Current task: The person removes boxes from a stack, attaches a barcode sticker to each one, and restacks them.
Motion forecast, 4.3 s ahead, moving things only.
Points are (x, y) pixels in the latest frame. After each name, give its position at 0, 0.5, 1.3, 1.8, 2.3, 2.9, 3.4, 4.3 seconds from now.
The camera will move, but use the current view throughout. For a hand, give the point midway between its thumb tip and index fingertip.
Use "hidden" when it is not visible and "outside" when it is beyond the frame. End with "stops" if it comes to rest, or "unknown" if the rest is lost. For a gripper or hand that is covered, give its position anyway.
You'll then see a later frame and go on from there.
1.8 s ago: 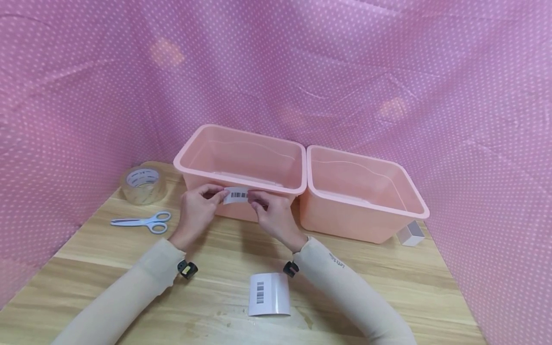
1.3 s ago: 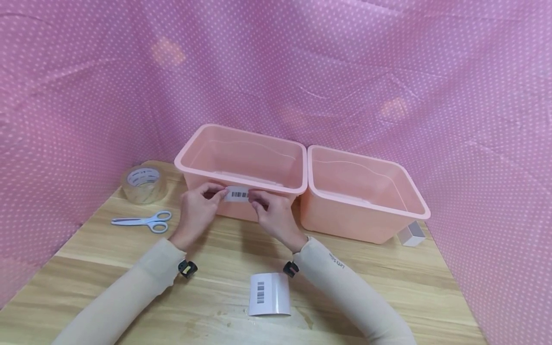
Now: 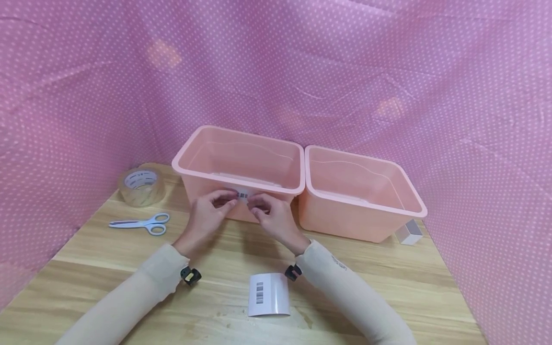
white barcode sticker: (260, 293) (260, 293) (260, 293) (260, 293) (261, 296) (263, 296) (272, 276) (275, 265)
glossy white sticker backing sheet: (269, 295) (269, 295) (269, 295) (270, 294) (270, 297) (274, 297) (279, 276) (283, 264)
left hand: (234, 198) (246, 215) (264, 259) (264, 273) (266, 280) (264, 277) (270, 261) (273, 250)
right hand: (247, 206) (255, 226) (268, 266) (270, 276) (271, 279) (272, 278) (278, 258) (280, 244)

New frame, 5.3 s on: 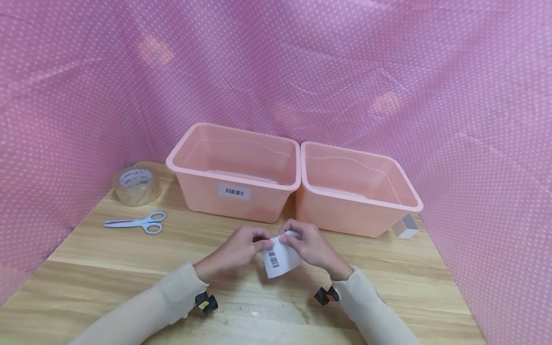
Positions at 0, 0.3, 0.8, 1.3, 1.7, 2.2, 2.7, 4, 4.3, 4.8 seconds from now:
white barcode sticker: (273, 258) (274, 256) (274, 251) (274, 251) (275, 251) (277, 252) (274, 247) (288, 229) (289, 228) (287, 224)
glossy white sticker backing sheet: (281, 257) (281, 254) (279, 250) (278, 251) (274, 251) (273, 251) (271, 243) (282, 259) (283, 273) (277, 298)
left hand: (271, 244) (271, 241) (270, 238) (272, 240) (270, 236) (267, 235) (266, 235) (266, 243) (270, 257) (266, 282)
right hand: (276, 237) (277, 236) (275, 236) (274, 237) (275, 238) (273, 238) (274, 236) (296, 218) stops

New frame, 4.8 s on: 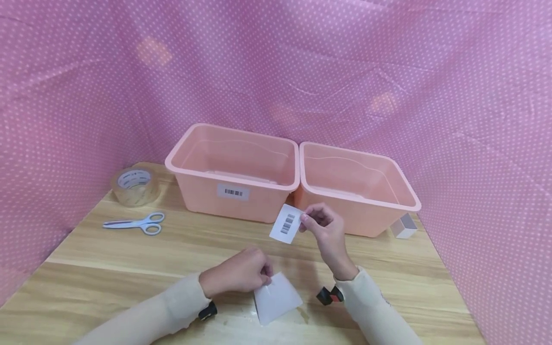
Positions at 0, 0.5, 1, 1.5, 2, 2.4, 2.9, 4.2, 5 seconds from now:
white barcode sticker: (286, 224) (286, 221) (282, 218) (279, 218) (282, 221) (295, 218) (321, 211) (356, 214) (358, 212)
left hand: (266, 282) (276, 257) (264, 228) (261, 224) (264, 223) (277, 220) (303, 207) (339, 211) (340, 212)
right hand: (299, 216) (300, 216) (295, 219) (293, 215) (295, 221) (307, 220) (332, 213) (367, 216) (369, 215)

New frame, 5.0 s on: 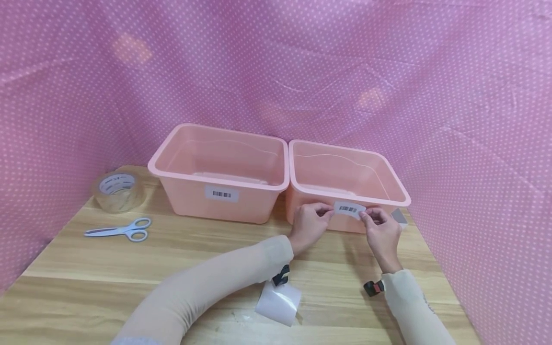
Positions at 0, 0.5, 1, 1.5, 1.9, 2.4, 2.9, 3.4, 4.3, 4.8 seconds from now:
left hand: (330, 210) (339, 213) (339, 214) (338, 213) (343, 214) (343, 213) (342, 213) (336, 212) (305, 189) (237, 152)
right hand: (360, 212) (361, 212) (361, 210) (362, 209) (355, 207) (355, 206) (354, 207) (352, 208) (349, 192) (377, 174)

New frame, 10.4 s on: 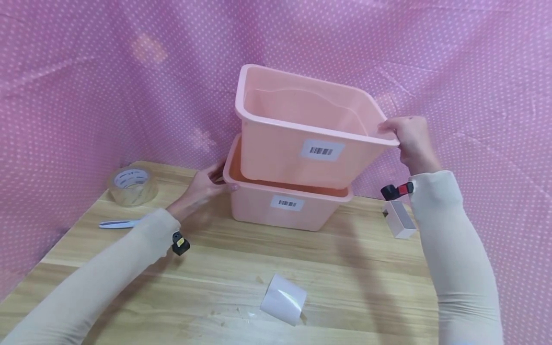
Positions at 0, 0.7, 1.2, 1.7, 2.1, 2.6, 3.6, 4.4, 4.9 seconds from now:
pink plastic bin: (309, 128) (307, 134) (302, 144) (299, 150) (298, 153) (296, 158) (293, 161) (293, 162) hidden
white barcode sticker: (322, 150) (317, 155) (310, 167) (306, 174) (305, 177) (302, 182) (299, 183) hidden hidden
right hand: (375, 128) (371, 133) (363, 145) (356, 153) (355, 158) (353, 162) (351, 170) (352, 178) unknown

